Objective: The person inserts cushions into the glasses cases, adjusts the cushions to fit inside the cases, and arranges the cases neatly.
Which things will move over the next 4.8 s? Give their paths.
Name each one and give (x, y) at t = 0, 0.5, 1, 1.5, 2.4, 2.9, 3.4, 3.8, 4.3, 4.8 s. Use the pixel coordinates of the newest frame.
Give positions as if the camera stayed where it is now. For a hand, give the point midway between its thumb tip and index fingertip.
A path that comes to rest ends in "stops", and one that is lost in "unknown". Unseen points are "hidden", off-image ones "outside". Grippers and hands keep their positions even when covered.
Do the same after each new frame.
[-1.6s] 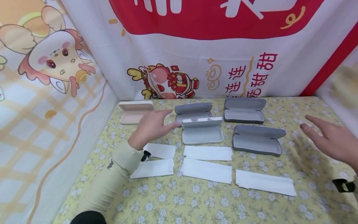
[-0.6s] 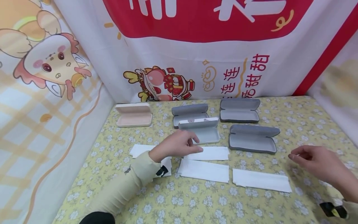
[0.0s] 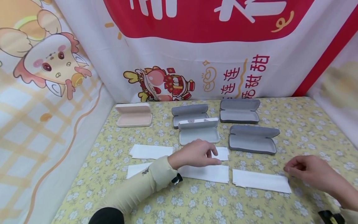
white folded cloth: (261, 181) (261, 181) (261, 181) (262, 181) (262, 176) (262, 168) (259, 158) (258, 152) (256, 146) (254, 142)
left hand: (216, 159) (222, 167) (227, 173) (231, 174) (238, 171) (237, 160) (234, 151) (233, 145) (233, 139) (231, 136)
right hand: (281, 167) (280, 174) (278, 177) (279, 179) (280, 171) (278, 165) (275, 156) (274, 149) (272, 144) (270, 140)

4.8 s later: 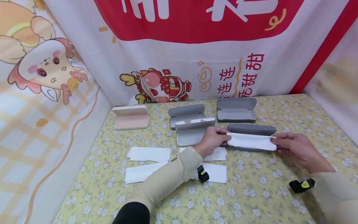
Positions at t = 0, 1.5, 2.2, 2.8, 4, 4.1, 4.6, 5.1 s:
gray glasses case: (251, 131) (251, 131) (251, 131) (251, 134) (251, 139) (251, 139) stops
right hand: (267, 138) (268, 138) (275, 134) (269, 134) (269, 137) (268, 138) (267, 141) (271, 141)

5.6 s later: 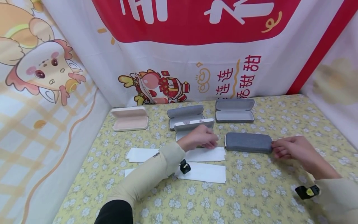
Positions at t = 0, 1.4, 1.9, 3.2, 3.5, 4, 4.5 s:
white folded cloth: (201, 172) (201, 172) (201, 172) (201, 172) (201, 172) (202, 166) (202, 159)
left hand: (214, 141) (183, 154) (177, 160) (180, 163) (179, 165) (182, 161) (183, 154)
right hand: (267, 144) (228, 157) (221, 158) (218, 169) (219, 168) (217, 161) (217, 154)

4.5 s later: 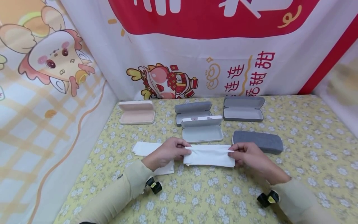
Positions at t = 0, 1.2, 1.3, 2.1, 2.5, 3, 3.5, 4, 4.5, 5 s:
white folded cloth: (209, 157) (204, 137) (204, 136) stops
left hand: (189, 151) (184, 133) (184, 131) (182, 128) (181, 128) (181, 127) (180, 128) (179, 130) (176, 125) (179, 124)
right hand: (225, 152) (219, 133) (218, 132) (215, 128) (215, 128) (217, 127) (217, 126) (218, 126) (223, 116) (218, 122)

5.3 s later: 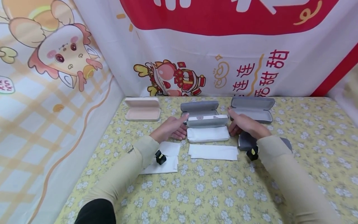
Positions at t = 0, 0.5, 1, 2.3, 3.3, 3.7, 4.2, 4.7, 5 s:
white folded cloth: (213, 152) (213, 152) (213, 152) (213, 152) (212, 152) (213, 152) (211, 143) (220, 133) (227, 128)
white patterned glasses case: (208, 126) (208, 126) (209, 131) (214, 138) stops
left hand: (185, 122) (187, 125) (188, 128) (187, 137) (189, 148) (188, 149) (191, 139) (198, 133) (204, 127)
right hand: (225, 121) (223, 123) (224, 128) (228, 127) (232, 144) (233, 146) (229, 137) (238, 128) (240, 122)

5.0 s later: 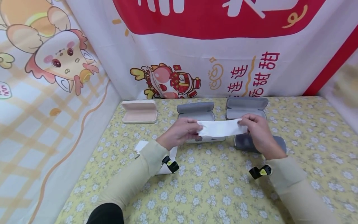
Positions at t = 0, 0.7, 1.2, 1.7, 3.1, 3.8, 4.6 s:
white folded cloth: (222, 128) (234, 120) (242, 115) (246, 112) (247, 114) stops
left hand: (200, 128) (211, 120) (218, 114) (223, 109) (226, 110) (223, 109) (224, 106)
right hand: (235, 122) (249, 115) (256, 110) (259, 108) (259, 113) (267, 104) (261, 107)

